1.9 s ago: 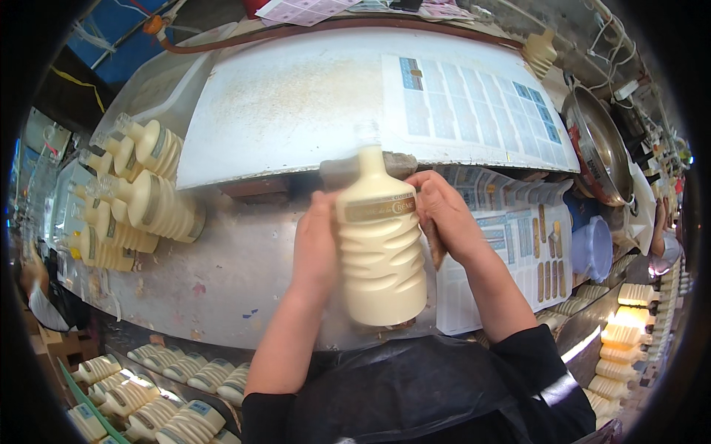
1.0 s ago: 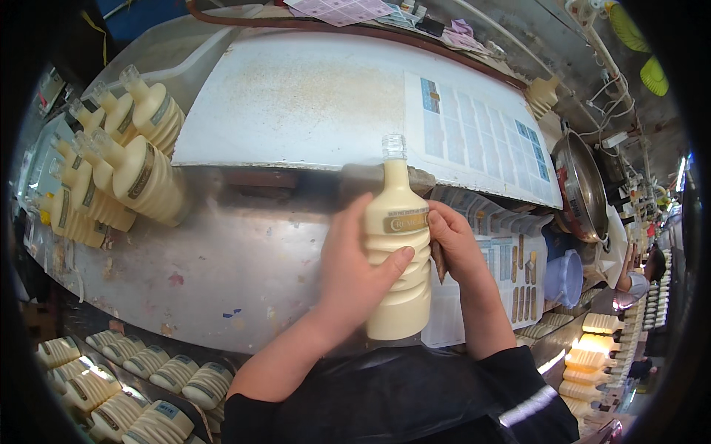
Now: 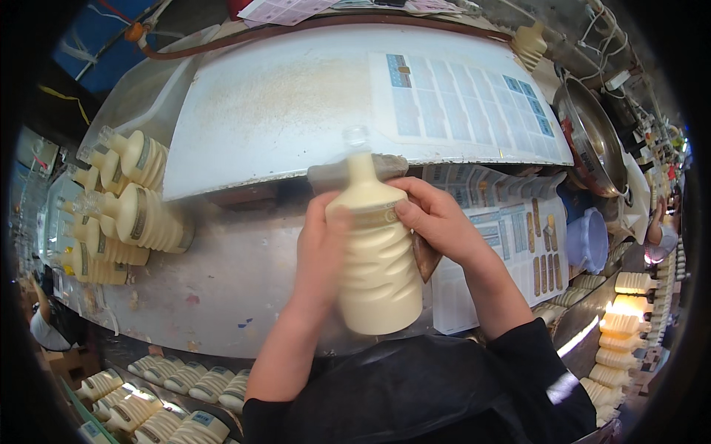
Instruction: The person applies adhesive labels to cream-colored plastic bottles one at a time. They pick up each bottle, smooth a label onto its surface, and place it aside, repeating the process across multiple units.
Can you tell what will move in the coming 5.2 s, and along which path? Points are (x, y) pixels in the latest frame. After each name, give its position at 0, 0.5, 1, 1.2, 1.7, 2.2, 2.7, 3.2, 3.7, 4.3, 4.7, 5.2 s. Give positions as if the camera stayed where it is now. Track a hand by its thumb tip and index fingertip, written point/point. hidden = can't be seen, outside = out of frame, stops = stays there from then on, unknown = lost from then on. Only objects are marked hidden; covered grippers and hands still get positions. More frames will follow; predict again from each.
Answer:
flat brown scraper: (427, 255) (428, 252) (413, 258) (412, 257) (412, 258) (419, 254) (410, 258) (406, 262) (420, 265) (417, 265) (416, 255) (418, 262)
left hand: (327, 204)/(345, 199) (325, 203)/(339, 194) (346, 208)/(330, 188) (349, 207)/(335, 189) (337, 202)/(336, 190) (325, 202)/(335, 191) (329, 206)/(325, 187) (364, 208)/(340, 181) (351, 216)/(351, 189) (352, 222)/(352, 189) (361, 231)/(355, 189) (363, 231)/(356, 189)
right hand: (395, 203)/(384, 191) (394, 201)/(378, 188) (389, 200)/(373, 190) (389, 200)/(372, 190) (387, 202)/(374, 190) (396, 193)/(371, 187) (391, 201)/(373, 190) (389, 203)/(373, 186) (393, 222)/(376, 190) (399, 214)/(393, 195) (403, 207)/(399, 201) (405, 212)/(402, 199)

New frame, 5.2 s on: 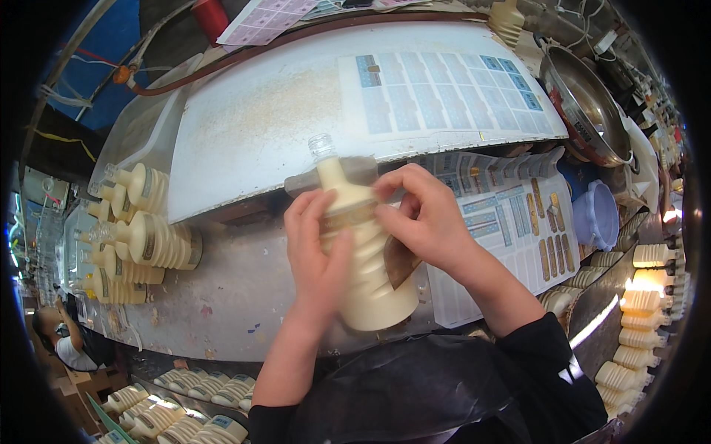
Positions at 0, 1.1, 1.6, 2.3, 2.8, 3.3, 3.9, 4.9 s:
flat brown scraper: (401, 258) (394, 260) (396, 252) (405, 252) (399, 261) (402, 260) (401, 263) (393, 178)
left hand: (344, 232)/(332, 194) (349, 213)/(327, 191) (343, 213)/(326, 194) (333, 210)/(318, 195) (339, 212)/(315, 194) (338, 213)/(322, 197) (339, 210)/(327, 195) (292, 208)/(323, 194)
right hand: (382, 210)/(378, 198) (378, 208)/(379, 176) (384, 193)/(385, 171) (375, 194)/(362, 189) (369, 204)/(352, 191) (368, 208)/(357, 192) (364, 212)/(359, 191) (390, 157)/(385, 140)

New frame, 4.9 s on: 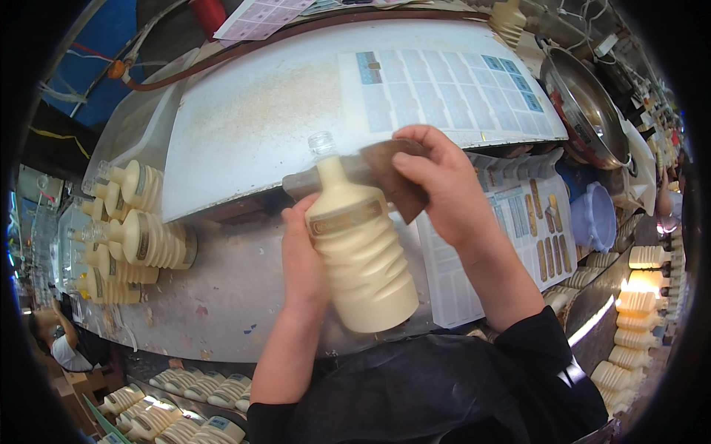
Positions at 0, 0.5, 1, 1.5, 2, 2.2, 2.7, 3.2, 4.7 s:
flat brown scraper: (397, 178) (374, 167) (384, 156) (421, 194) (412, 248) (414, 249) (414, 250) (344, 237) (360, 172)
left hand: (291, 206)/(323, 192) (322, 207)/(326, 195) (313, 213)/(319, 198) (287, 215)/(326, 196) (314, 213)/(328, 200) (306, 209)/(323, 197) (318, 214)/(327, 200) (314, 212)/(328, 199) (324, 217)/(327, 200)
right hand: (395, 156)/(389, 138) (378, 159)/(379, 135) (387, 156)/(388, 131) (410, 165)/(400, 162) (372, 204)/(373, 198) (375, 202)/(375, 196) (378, 202)/(377, 197) (373, 254)/(350, 245) (373, 174)/(367, 139)

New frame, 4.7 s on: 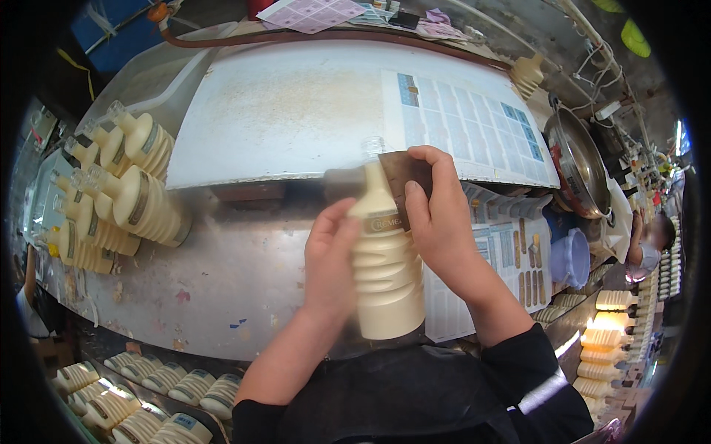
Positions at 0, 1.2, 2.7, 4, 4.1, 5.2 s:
cream ribbed bottle: (386, 255) (375, 255) (364, 256) (368, 249) (371, 249) (365, 248)
flat brown scraper: (402, 181) (409, 178) (367, 164) hidden hidden (453, 221)
blue label with gold patch: (408, 90) (408, 90) (408, 90) (408, 90) (408, 90) (453, 142)
left hand: (352, 217)/(353, 201) (355, 213)/(351, 207) (393, 270)/(331, 219) (387, 278)/(323, 215) (388, 279)/(325, 215) (379, 307)/(329, 258)
right hand: (415, 185)/(413, 153) (417, 187)/(425, 155) (377, 180)/(377, 158) (420, 127)/(414, 121) (419, 122)/(413, 117) (446, 179)/(452, 166)

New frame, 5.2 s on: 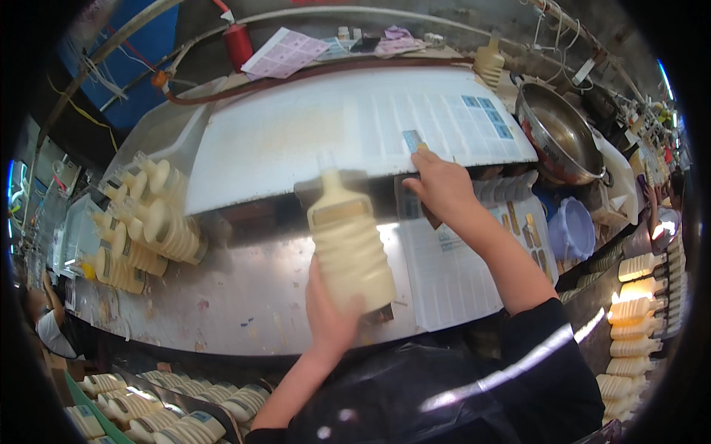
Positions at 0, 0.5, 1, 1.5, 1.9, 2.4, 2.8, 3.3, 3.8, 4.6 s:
flat brown scraper: (431, 213) (456, 201) (448, 328) (432, 327) (422, 326) (411, 325) (409, 325) (417, 320) (412, 328) (417, 320)
blue label with gold patch: (414, 142) (426, 154) (379, 310) (361, 298) (361, 296) stops
left hand: (362, 293)/(316, 254) (362, 304)/(325, 269) (368, 308)/(351, 254) (339, 304)/(348, 298) (336, 309)/(345, 302) (349, 283)/(324, 259) (347, 283)/(324, 258) (330, 283)/(321, 259) stops
right hand: (416, 176)/(421, 164) (438, 164)/(433, 161) (393, 298)/(379, 293) (406, 294)/(383, 289) (410, 296)/(391, 291) (383, 279)/(386, 261) (377, 281)/(381, 266) (388, 274)/(382, 263) (386, 279)/(382, 258) (391, 271)/(383, 255)

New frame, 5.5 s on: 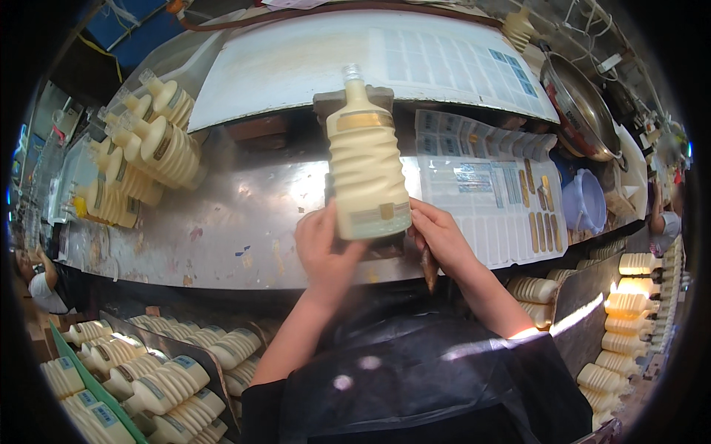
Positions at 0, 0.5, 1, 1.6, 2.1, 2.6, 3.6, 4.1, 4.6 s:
flat brown scraper: (429, 266) (425, 269) (415, 271) (423, 277) (417, 268) (433, 225) (409, 204) (406, 213) (402, 223)
blue label with gold patch: (380, 218) (376, 219) (369, 222) (356, 221) (363, 222) (367, 222) (376, 216) (390, 213) (374, 219)
left hand: (368, 235)/(336, 198) (354, 221)/(326, 187) (335, 213)/(327, 188) (366, 234)/(319, 187) (344, 225)/(314, 186) (303, 211)/(320, 183) (373, 235)/(335, 189) (366, 225)/(344, 188) (378, 233)/(343, 189)
right hand: (410, 211)/(395, 199) (407, 207)/(398, 187) (395, 214)/(390, 194) (406, 218)/(391, 196) (399, 206)/(391, 188) (430, 182)/(411, 185) (421, 213)/(417, 198) (390, 262)/(377, 252) (405, 226)/(411, 208)

